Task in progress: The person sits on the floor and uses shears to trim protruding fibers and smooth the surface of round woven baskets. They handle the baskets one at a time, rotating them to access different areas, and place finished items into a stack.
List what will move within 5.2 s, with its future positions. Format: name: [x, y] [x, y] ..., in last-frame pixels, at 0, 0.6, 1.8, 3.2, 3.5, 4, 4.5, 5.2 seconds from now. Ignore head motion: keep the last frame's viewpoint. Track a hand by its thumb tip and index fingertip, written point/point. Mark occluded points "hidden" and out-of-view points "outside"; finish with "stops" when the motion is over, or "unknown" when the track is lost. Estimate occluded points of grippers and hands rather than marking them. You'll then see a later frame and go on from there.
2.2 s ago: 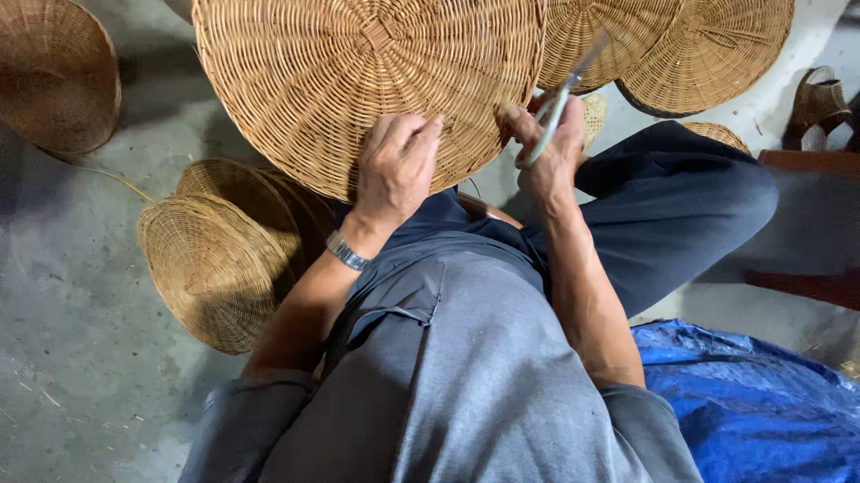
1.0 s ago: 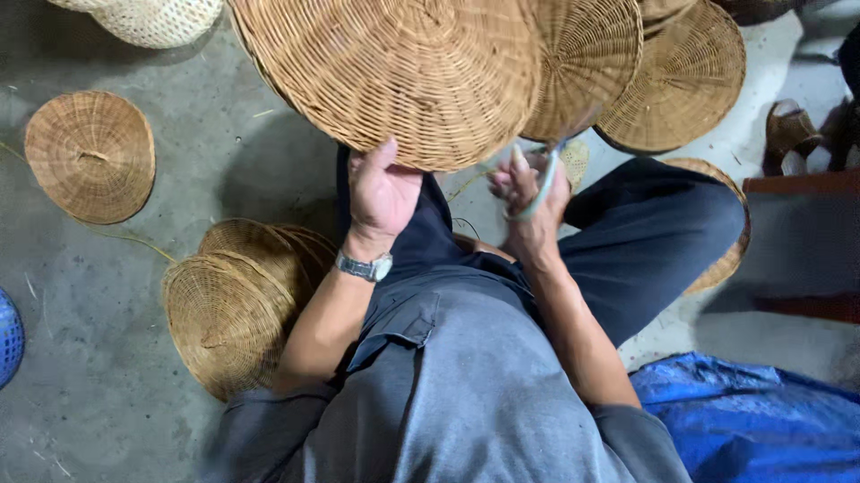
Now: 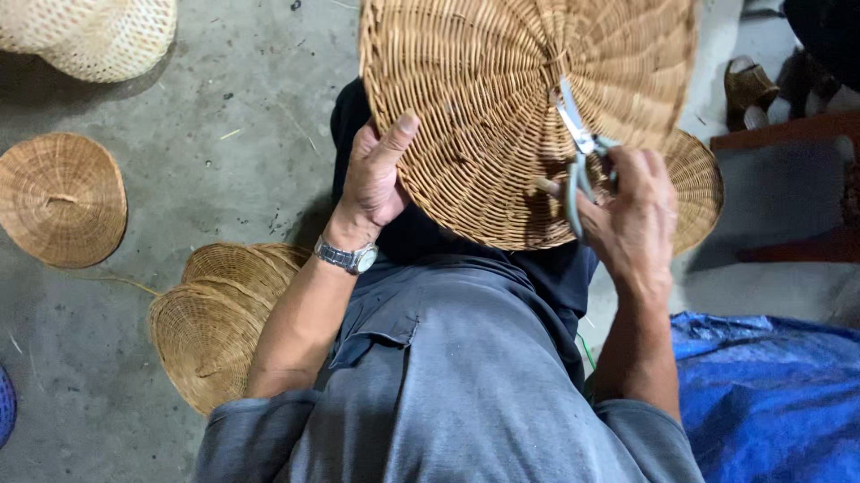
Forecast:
large round woven wicker basket: [540, 72] [555, 108] [548, 115] [551, 117] [546, 113] [547, 110] [566, 111] [579, 116]
metal shears with grey handles: [585, 150] [573, 142] [557, 126] [569, 143] [663, 152] [628, 137] [642, 105] [658, 80]
left hand: [404, 118]/[427, 92] [432, 129]/[453, 117] [419, 115]/[440, 99] [419, 130]/[435, 109] [418, 130]/[435, 109] [418, 130]/[433, 109] [425, 136]/[445, 119] [430, 141]/[449, 121]
right hand: [547, 185]/[604, 155] [537, 171]/[595, 146] [502, 173]/[506, 155] [568, 198]/[597, 154] [621, 200]/[649, 163] [604, 167]/[662, 145] [629, 129]/[692, 106] [660, 111]/[710, 83]

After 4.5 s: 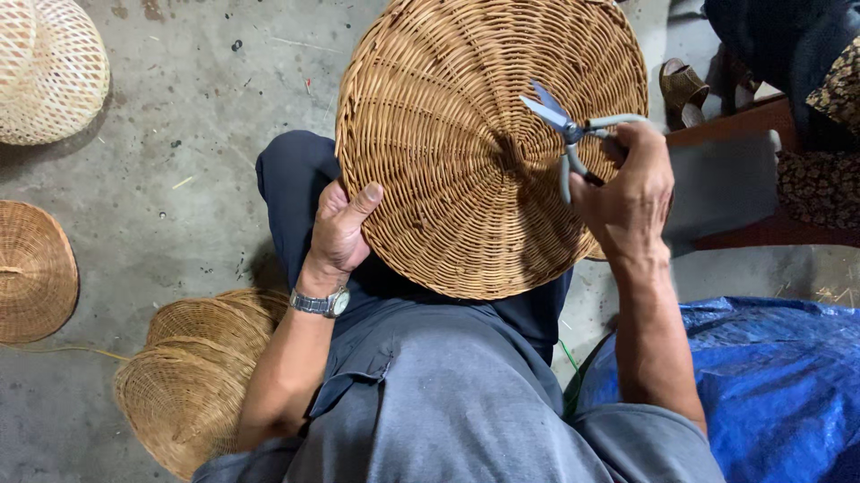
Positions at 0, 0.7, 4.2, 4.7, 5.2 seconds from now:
large round woven wicker basket: [504, 149] [516, 153] [386, 76] [424, 89] [447, 78]
metal shears with grey handles: [575, 134] [585, 110] [553, 84] [567, 71] [617, 64]
left hand: [372, 188]/[390, 168] [378, 193]/[395, 170] [229, 36]/outside [270, 40]/[270, 25] [333, 111]/[283, 57]
right hand: [567, 157]/[619, 132] [593, 137]/[631, 110] [518, 82]/[520, 90] [529, 65]/[545, 89] [570, 59]/[597, 79]

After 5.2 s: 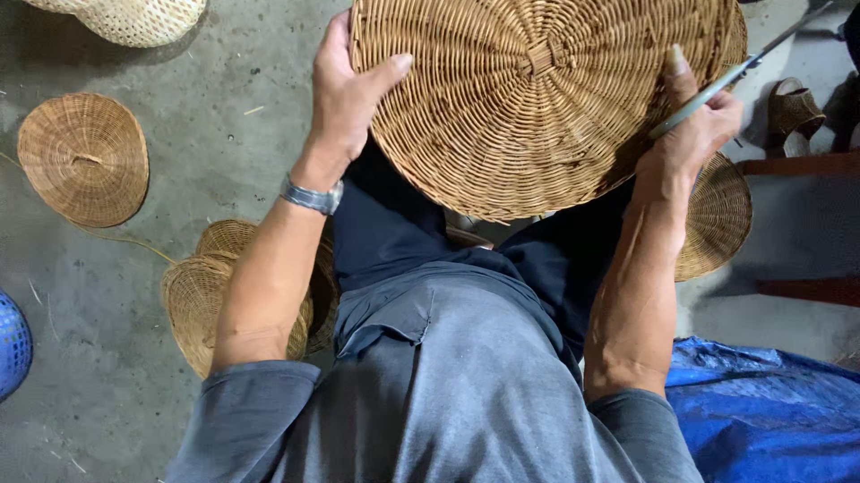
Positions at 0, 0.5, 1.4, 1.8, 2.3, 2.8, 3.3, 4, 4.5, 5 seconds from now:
large round woven wicker basket: [539, 56] [534, 61] [550, 76] [553, 77] [499, 59] [477, 45] [492, 44] [539, 90] [547, 98] [547, 97]
metal shears with grey handles: [732, 76] [731, 82] [737, 86] [746, 81] [735, 109] [625, 136] [543, 157] [565, 137] [564, 140] [568, 150]
left hand: [413, 70]/[373, 2] [439, 99]/[348, 16] [396, 113]/[405, 70] [394, 116]/[406, 75] [385, 107]/[396, 73] [366, 93]/[375, 64] [379, 105]/[384, 70] [394, 101]/[411, 61] [393, 96]/[418, 65] [395, 94]/[418, 65]
right hand: [680, 60]/[702, 89] [685, 60]/[716, 92] [690, 69]/[703, 87] [702, 66]/[706, 85] [683, 108]/[716, 120] [593, 153]/[634, 146] [553, 173]/[577, 151] [604, 131]/[610, 127] [608, 121]/[608, 122] [603, 127]/[619, 130]

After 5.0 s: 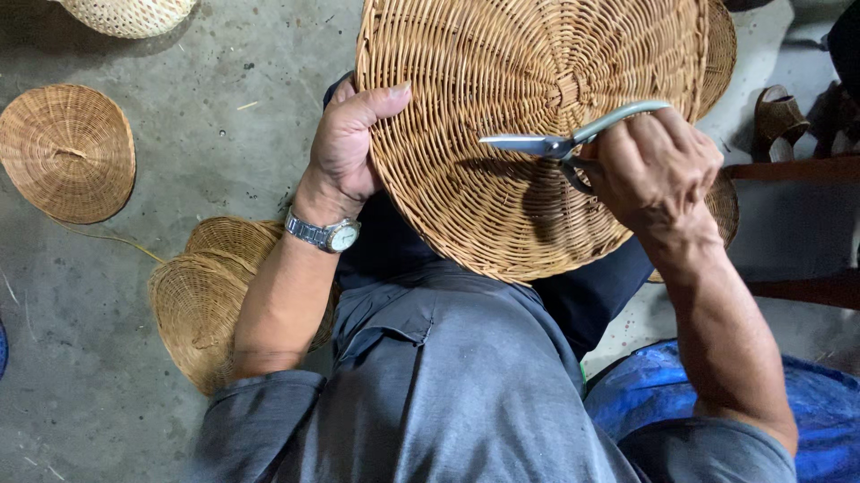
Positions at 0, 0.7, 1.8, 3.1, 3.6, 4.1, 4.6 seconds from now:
large round woven wicker basket: [550, 94] [524, 62] [539, 86] [547, 94] [544, 90] [524, 58] [500, 47]
metal shears with grey handles: [567, 148] [543, 147] [530, 145] [529, 142] [529, 171] [577, 150] [669, 159]
left hand: [400, 90]/[423, 62] [413, 108]/[430, 72] [403, 84]/[446, 75] [402, 80]/[445, 69] [396, 80]/[435, 68] [392, 95]/[412, 64] [375, 119]/[372, 72]
right hand: [602, 126]/[617, 128] [564, 154]/[583, 154] [560, 146]/[569, 128] [562, 129]/[570, 123] [561, 151]/[569, 141] [582, 172]/[612, 156] [636, 155]/[645, 160]

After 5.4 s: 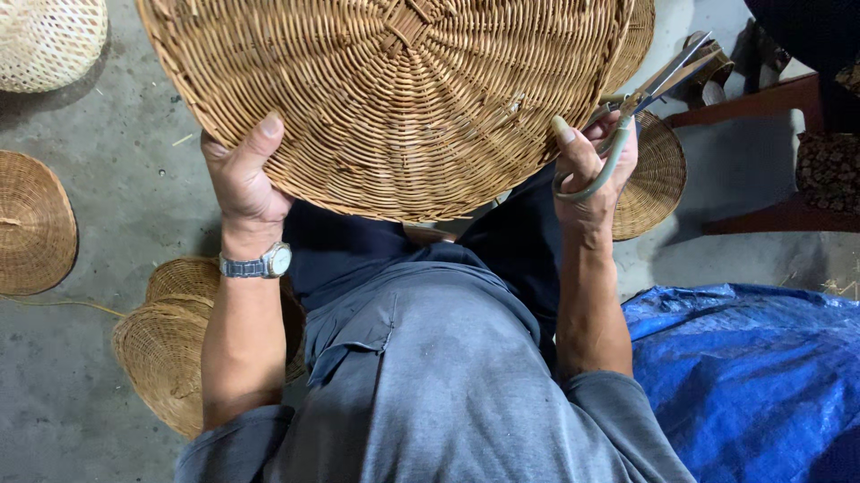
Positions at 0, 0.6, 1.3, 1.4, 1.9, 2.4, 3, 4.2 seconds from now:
large round woven wicker basket: [400, 27] [343, 16] [393, 18] [394, 21] [400, 26] [441, 34] [419, 25] outside
metal shears with grey handles: [629, 110] [585, 148] [419, 157] [419, 159] [631, 86] [649, 78] [599, 115] [745, 42]
left hand: [272, 125]/[250, 80] [217, 122]/[181, 63] [274, 108]/[302, 108] [276, 104]/[304, 99] [233, 103]/[268, 101] [308, 121]/[284, 79] [335, 162]/[327, 117] [296, 138]/[283, 49]
right hand: [564, 129]/[598, 111] [535, 158]/[582, 137] [436, 168]/[451, 146] [433, 164]/[448, 146] [593, 95]/[614, 90] [588, 94]/[608, 38] [558, 125]/[559, 94] [676, 52]/[691, 8]

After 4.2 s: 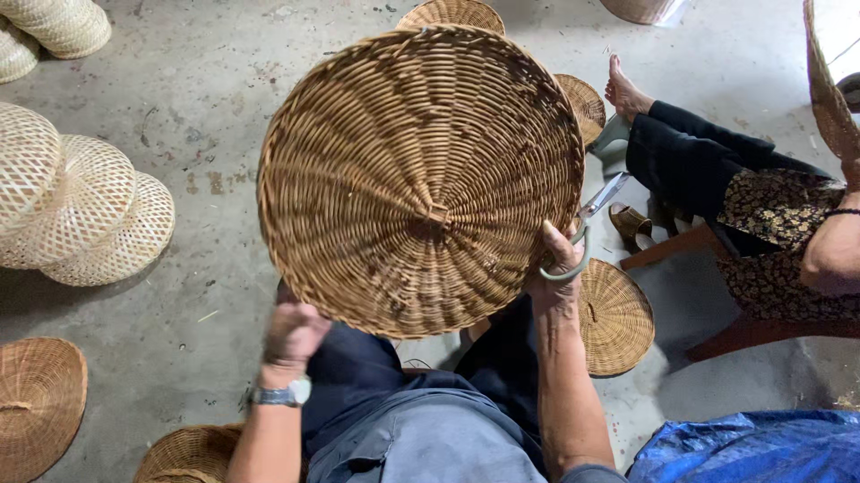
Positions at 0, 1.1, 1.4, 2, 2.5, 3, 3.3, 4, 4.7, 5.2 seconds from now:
large round woven wicker basket: [426, 192] [421, 216] [428, 219] [421, 224] [421, 220] [339, 175] [348, 167] [358, 160] [327, 169] [327, 181]
metal shears with grey handles: [582, 221] [564, 204] [576, 200] [577, 202] [576, 208] [530, 235] [483, 244] [428, 251] [416, 291] [399, 288]
left hand: [316, 307]/[313, 255] [313, 286]/[323, 262] [301, 268]/[311, 245] [315, 270]/[320, 255] [319, 277]/[324, 259] [274, 232]/[261, 198] [280, 226]/[266, 194] [301, 212]/[291, 194] [331, 235]/[321, 216] [345, 250]/[331, 235]
right hand: [547, 230]/[548, 210] [535, 214]/[544, 198] [547, 233]/[551, 192] [530, 218]/[558, 216] [541, 212]/[564, 205] [504, 237]/[531, 235] [478, 261]/[500, 243] [438, 258]/[449, 241] [400, 316]/[411, 315] [392, 306]/[396, 315]

